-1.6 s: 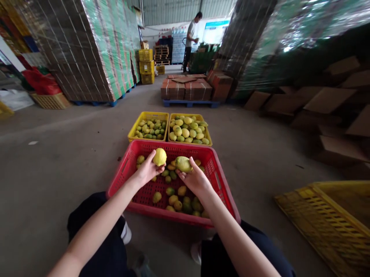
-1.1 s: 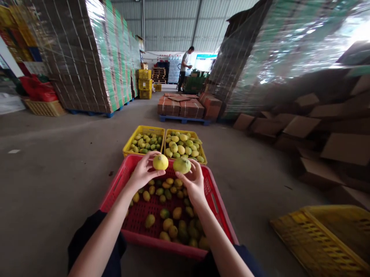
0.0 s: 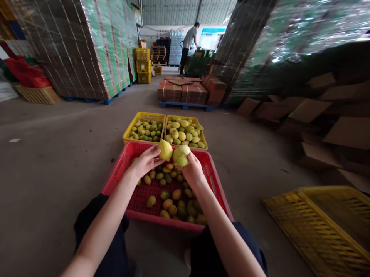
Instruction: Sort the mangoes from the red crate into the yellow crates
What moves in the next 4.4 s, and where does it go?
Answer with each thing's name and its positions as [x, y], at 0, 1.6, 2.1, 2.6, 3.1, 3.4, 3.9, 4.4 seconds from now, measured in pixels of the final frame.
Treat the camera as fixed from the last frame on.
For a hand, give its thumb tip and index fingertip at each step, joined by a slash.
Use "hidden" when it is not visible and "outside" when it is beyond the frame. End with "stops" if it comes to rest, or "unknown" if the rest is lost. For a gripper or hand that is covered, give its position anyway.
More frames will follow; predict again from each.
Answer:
yellow mango: [165, 150] [157, 161] [158, 162] [150, 203] hidden hidden hidden hidden
green mango: [182, 155] [180, 165] [179, 166] [203, 174] [204, 175] [200, 178] [195, 160] hidden
left hand: [161, 149]/[162, 146] [155, 154]/[157, 153] [156, 154]/[162, 151] [156, 191]/[159, 191] [142, 123]/[142, 123] [130, 161]/[130, 160] [124, 165]/[119, 158] [124, 165]/[119, 159]
right hand: [187, 152]/[183, 154] [183, 156]/[179, 158] [184, 156]/[175, 157] [205, 166]/[202, 165] [206, 167]/[205, 166] [202, 169]/[200, 169] [194, 159]/[194, 160] unknown

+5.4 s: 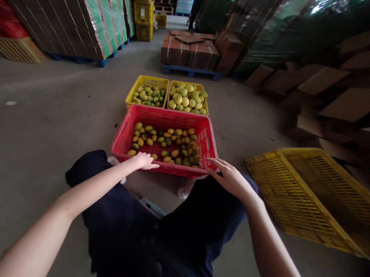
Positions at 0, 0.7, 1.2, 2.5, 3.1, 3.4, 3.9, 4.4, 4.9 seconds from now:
small yellow-green mango: hidden hidden hidden [144, 141] [158, 133] [168, 121] [167, 124] [169, 127] [169, 128]
large yellow-green mango: hidden hidden hidden hidden [175, 136] [185, 125] [179, 132] [181, 132] [181, 131]
left hand: [157, 166]/[152, 162] [127, 165]/[132, 163] [149, 142]/[152, 144] [143, 138]/[144, 140] [159, 135]/[159, 128] [171, 129]/[167, 118] [174, 130]/[169, 121] stops
right hand: [206, 169]/[203, 161] [191, 152]/[194, 149] [186, 151]/[188, 150] [141, 130]/[140, 126] [171, 140]/[175, 130] [180, 130]/[184, 121] [174, 136]/[180, 128] [175, 137]/[183, 124] [176, 136]/[183, 125]

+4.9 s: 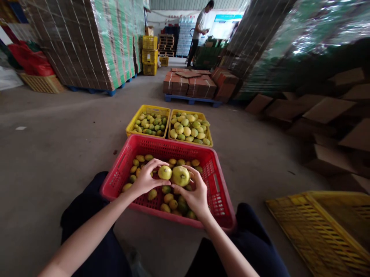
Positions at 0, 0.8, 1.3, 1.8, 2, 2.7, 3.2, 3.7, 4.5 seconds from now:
small yellow-green mango: [165, 172] [163, 175] [165, 170] [166, 169] [167, 170] [162, 164] [165, 165] [164, 167] [161, 167]
large yellow-green mango: [180, 176] [176, 184] [181, 177] [183, 174] [184, 174] [185, 175] [180, 174] [184, 183] [178, 177]
left hand: [171, 181]/[168, 166] [162, 165]/[165, 182] [169, 174]/[165, 169] [169, 177]/[167, 165] [170, 179]/[168, 166] [162, 164]/[164, 162] [160, 164]/[163, 161] [161, 162]/[166, 164] [165, 167]/[166, 166]
right hand: [173, 184]/[183, 168] [178, 173]/[172, 177] [174, 178]/[184, 173] [176, 179]/[188, 168] [176, 179]/[189, 167] [187, 171]/[183, 168] [186, 171]/[182, 167] [185, 170]/[181, 172] [180, 172]/[177, 172]

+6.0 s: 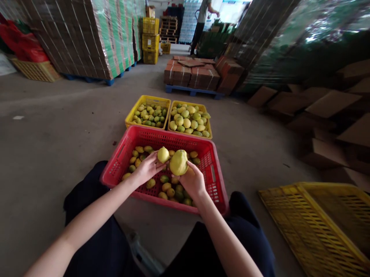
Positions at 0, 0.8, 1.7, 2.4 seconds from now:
small yellow-green mango: [163, 155] [156, 162] [157, 166] [160, 156]
large yellow-green mango: [179, 162] [179, 168] [177, 173] [179, 164]
left hand: [160, 154]/[163, 151] [155, 154]/[159, 157] [157, 156]/[165, 163] [167, 164]/[158, 151]
right hand: [185, 161]/[179, 160] [184, 159]/[177, 161] [180, 165]/[175, 165] [171, 169]/[181, 156]

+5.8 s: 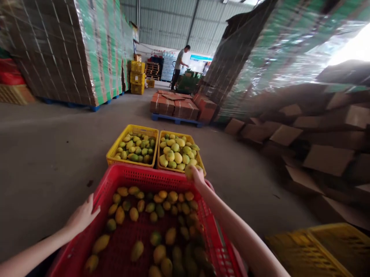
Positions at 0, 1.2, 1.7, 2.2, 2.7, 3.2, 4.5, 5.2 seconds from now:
large yellow-green mango: [190, 172] [182, 153] stops
large yellow mango: hidden hidden [115, 214] [169, 226] [204, 243] [202, 236] [178, 241] [173, 246]
small yellow mango: hidden hidden hidden hidden hidden [160, 235] [156, 243] [151, 236]
left hand: [97, 204]/[94, 196] [109, 225]/[118, 214] [118, 227]/[120, 209] [166, 252]/[171, 208] unknown
right hand: [190, 166]/[192, 166] [177, 247]/[171, 230] [185, 265]/[179, 247] [186, 219]/[179, 216] [205, 220]/[200, 222] [209, 228]/[201, 221] [176, 245]/[181, 230] [173, 237]/[170, 235]

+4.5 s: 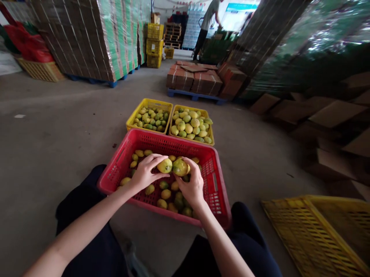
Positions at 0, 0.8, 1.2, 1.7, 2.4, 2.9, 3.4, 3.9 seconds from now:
large yellow mango: [180, 167] [176, 171] [177, 171] [181, 165] [180, 164] [174, 163] [175, 175] [178, 176]
small yellow mango: [165, 165] [162, 165] [164, 165] [165, 164] [164, 163] [161, 159] [157, 170] [153, 167]
left hand: [168, 174]/[169, 157] [163, 158]/[165, 164] [163, 160]/[162, 162] [167, 174]/[164, 159] [166, 172]/[166, 157] [157, 154]/[161, 154] [156, 158]/[160, 163] [152, 160]/[158, 163]
right hand: [179, 172]/[183, 159] [177, 165]/[176, 167] [179, 163]/[177, 166] [179, 170]/[182, 158] [181, 170]/[183, 160] [178, 167]/[177, 158] [179, 163]/[174, 166] [180, 165]/[176, 166]

